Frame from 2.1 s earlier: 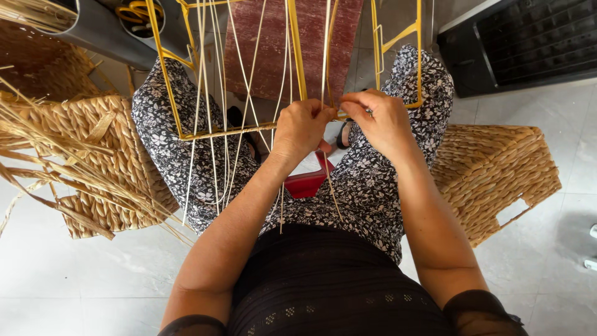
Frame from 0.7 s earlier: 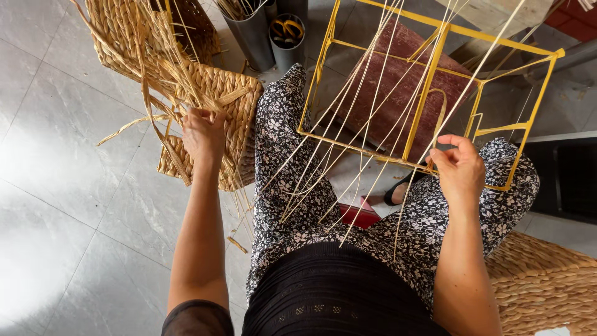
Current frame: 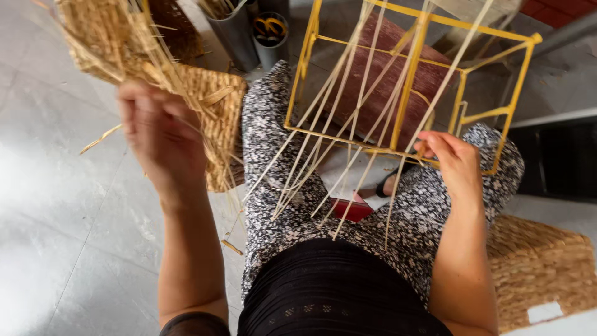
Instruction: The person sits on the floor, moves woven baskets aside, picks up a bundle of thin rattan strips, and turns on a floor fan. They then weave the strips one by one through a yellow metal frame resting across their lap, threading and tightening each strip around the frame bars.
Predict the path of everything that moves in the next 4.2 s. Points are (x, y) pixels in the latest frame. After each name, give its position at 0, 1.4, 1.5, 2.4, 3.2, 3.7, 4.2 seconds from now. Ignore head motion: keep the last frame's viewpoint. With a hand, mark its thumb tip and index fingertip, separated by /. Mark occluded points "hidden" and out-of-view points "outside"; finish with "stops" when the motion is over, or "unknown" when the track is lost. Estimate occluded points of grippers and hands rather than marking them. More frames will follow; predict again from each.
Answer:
yellow metal wire frame: (409, 79) (395, 95) (396, 94) (393, 103) (392, 105) (390, 102) (394, 103)
thin pale rattan strip: (166, 70) (514, 142) (535, 136) (434, 128) (414, 145) (415, 137) (413, 134)
flat tan straw strand: (429, 117) (422, 115) (422, 114) (421, 115) (385, 110) (371, 115) (423, 199)
left hand: (154, 95)/(159, 103) (411, 156)/(404, 159) (410, 156)/(405, 159) (406, 154)/(402, 147) (405, 155)/(411, 153) (404, 155)/(407, 160) (409, 152)/(407, 159)
right hand: (431, 136)/(422, 133) (553, 129)/(540, 128) (577, 124)/(563, 122) (400, 179)/(395, 179) (395, 201)/(387, 203) (395, 163)/(393, 150) (422, 190)/(412, 193)

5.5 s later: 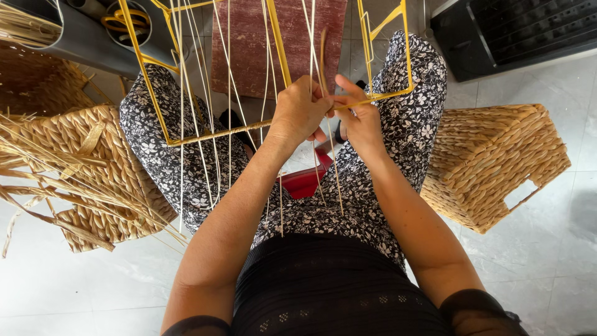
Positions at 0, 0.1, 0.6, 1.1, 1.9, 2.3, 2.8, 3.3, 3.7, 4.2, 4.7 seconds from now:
yellow metal wire frame: (279, 47) (279, 47) (279, 48) (280, 46) (281, 42) (282, 40) (282, 34) (280, 31) (294, 18) (289, 13) (283, 17)
thin pale rattan strip: (318, 70) (318, 70) (317, 71) (317, 68) (320, 66) (319, 57) (321, 58) (313, 51) (332, 24) (330, 19) (327, 39)
thin pale rattan strip: hidden hidden hidden hidden hidden hidden hidden hidden hidden (60, 173) (115, 143)
flat tan straw strand: (324, 65) (326, 73) (366, 79) (321, 72) (371, 104) (366, 95) (327, 81) (330, 79) (326, 77) (326, 72) (327, 67)
left hand: (329, 99)/(321, 101) (328, 98)/(322, 101) (336, 105)/(321, 99) (337, 101)/(322, 98) (340, 105)/(327, 95) (339, 100)/(327, 93) (323, 92)/(324, 93) (296, 110)/(291, 82) (88, 170)/(70, 176) (64, 180)/(72, 184) (90, 135)/(92, 133)
right hand: (336, 108)/(329, 94) (341, 113)/(334, 104) (394, 78)/(370, 78) (340, 117)/(342, 87) (370, 73)/(354, 78) (352, 98)/(350, 92) (345, 97)/(343, 74) (349, 83)/(348, 63) (351, 77)/(350, 66) (351, 80)/(349, 69) (354, 85)/(346, 82)

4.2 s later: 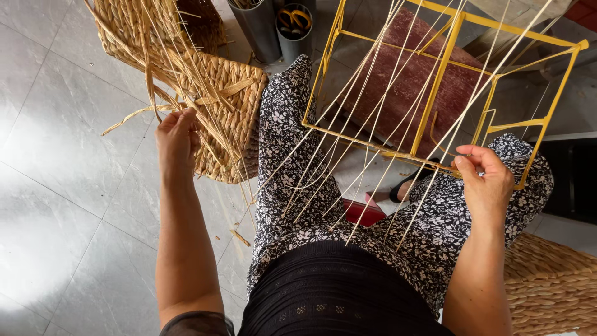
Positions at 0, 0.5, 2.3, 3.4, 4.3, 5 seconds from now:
yellow metal wire frame: (437, 84) (432, 85) (417, 100) stops
thin pale rattan strip: (468, 105) (458, 118) (447, 131) (443, 133) (438, 125) (438, 128)
thin pale rattan strip: (189, 103) (287, 109) (561, 153) (437, 194) (452, 144) (450, 140)
flat tan straw strand: (438, 142) (445, 139) (451, 146) (448, 142) (435, 155) (441, 191)
left hand: (189, 110)/(190, 116) (279, 95)/(279, 94) (438, 168)/(435, 163) (440, 167)/(438, 161) (435, 166)/(445, 111) (441, 160)/(438, 169)
right hand: (457, 160)/(461, 151) (460, 165)/(453, 159) outside (452, 189)/(447, 186) (434, 177)/(442, 153) (447, 192)/(439, 196)

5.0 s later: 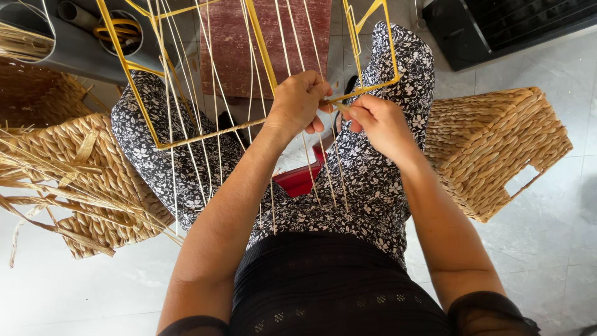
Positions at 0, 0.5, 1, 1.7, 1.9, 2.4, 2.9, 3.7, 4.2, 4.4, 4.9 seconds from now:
yellow metal wire frame: (261, 45) (261, 41) (262, 42) (263, 43) (263, 42) (264, 41) (263, 39) (282, 13) (280, 5) (280, 6) (270, 11)
thin pale rattan strip: (300, 56) (298, 53) (298, 52) (302, 52) (303, 50) (311, 50) (301, 48) (325, 20) (324, 11) (311, 21) (305, 24)
thin pale rattan strip: (319, 61) (316, 57) (320, 56) (325, 56) (324, 54) (350, 52) (318, 51) outside outside outside (350, 8)
thin pale rattan strip: hidden hidden hidden hidden hidden hidden hidden hidden (101, 184) (83, 187) (40, 207)
flat tan straw strand: (347, 112) (344, 57) (336, 89) (363, 33) (336, 78) (354, 52) (329, 58) (369, 10) (375, 7) (373, 7) (363, 8)
left hand: (323, 85)/(328, 95) (334, 94)/(326, 94) (327, 93)/(327, 95) (338, 89)/(329, 101) (335, 87)/(329, 99) (344, 90)/(342, 95) (330, 81)/(332, 88) (87, 150)/(84, 149) (96, 174)/(98, 180) (73, 180)/(80, 184) outside
right hand: (352, 109)/(349, 117) (376, 86)/(355, 96) (342, 106)/(337, 99) (345, 106)/(346, 80) (345, 97)/(341, 90) (371, 75)/(361, 74) (342, 83)/(349, 83) (362, 60)/(371, 59) (366, 56)/(374, 49) (365, 54)/(375, 46) (359, 53)/(372, 22)

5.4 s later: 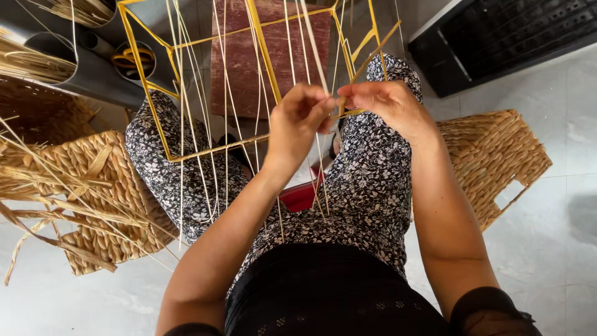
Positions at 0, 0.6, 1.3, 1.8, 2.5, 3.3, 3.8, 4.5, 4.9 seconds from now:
yellow metal wire frame: (266, 56) (265, 65) (265, 67) stops
thin pale rattan strip: (307, 65) (304, 71) (297, 77) (301, 77) stops
thin pale rattan strip: (337, 61) (345, 63) (335, 71) (336, 76) (330, 81) (325, 74) (331, 71) (337, 69) (343, 72)
thin pale rattan strip: (326, 89) (344, 85) (365, 46) (341, 103) (339, 110) (334, 95) (334, 88) stops
flat tan straw strand: (371, 58) (356, 54) (327, 79) (322, 73) (329, 106) (362, 127) (372, 119) (361, 98) (369, 120)
left hand: (330, 100)/(328, 100) (340, 111)/(336, 113) (335, 108)/(331, 110) (335, 110)/(332, 105) (330, 108)/(331, 100) (333, 103)/(338, 105) (347, 113)/(337, 108) (345, 106)/(339, 114) (341, 110)/(342, 120)
right hand: (355, 100)/(344, 93) (343, 88)/(341, 89) (366, 40)/(362, 35) (348, 126)/(348, 130) (343, 169)/(345, 175) (363, 125)/(361, 132) (368, 100)/(359, 108) (381, 117)/(362, 120) (354, 130)/(354, 126)

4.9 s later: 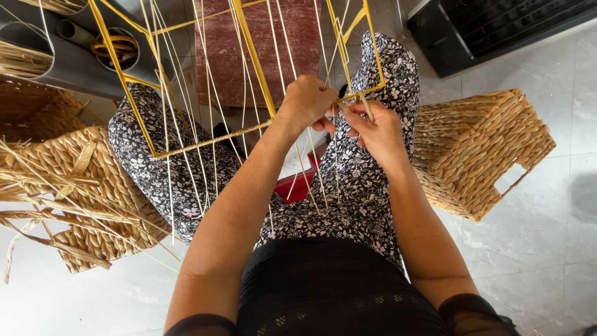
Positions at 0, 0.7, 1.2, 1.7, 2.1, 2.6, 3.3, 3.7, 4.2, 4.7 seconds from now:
yellow metal wire frame: (254, 54) (254, 52) (253, 52) (253, 52) (254, 53) (255, 38) (266, 21) (269, 19) (269, 17) (257, 24)
thin pale rattan strip: (292, 61) (291, 59) (292, 59) (288, 54) (294, 60) (298, 43) (307, 35) (310, 28) (311, 27) (302, 32)
thin pale rattan strip: (334, 54) (333, 52) (336, 52) (329, 47) (350, 43) (348, 24) (346, 8) (344, 4) (346, 0) (341, 12)
thin pale rattan strip: (327, 73) (327, 68) (331, 71) (333, 69) (325, 59) (321, 35) (325, 9) (319, 8) (320, 3) (317, 20)
thin pale rattan strip: hidden hidden hidden hidden hidden hidden hidden (83, 200) (53, 237) (38, 190)
flat tan straw strand: (364, 105) (356, 49) (350, 104) (375, 122) (360, 93) (360, 69) (360, 35) (361, 27) (361, 21) (353, 32)
left hand: (333, 95)/(335, 105) (340, 94)/(336, 99) (336, 93)/(338, 99) (318, 82)/(317, 68) (348, 92)/(348, 92) (344, 71)/(347, 74) (143, 130)/(128, 119) (89, 192)/(86, 196) (47, 229)/(45, 224) outside
right hand: (348, 115)/(348, 111) (365, 101)/(357, 104) (347, 108)/(342, 104) (372, 90)/(365, 96) (371, 78)/(354, 77) (353, 83)/(353, 77) (357, 72)/(361, 65) (359, 68)/(362, 62) (360, 65)/(364, 59) (357, 75)/(360, 58)

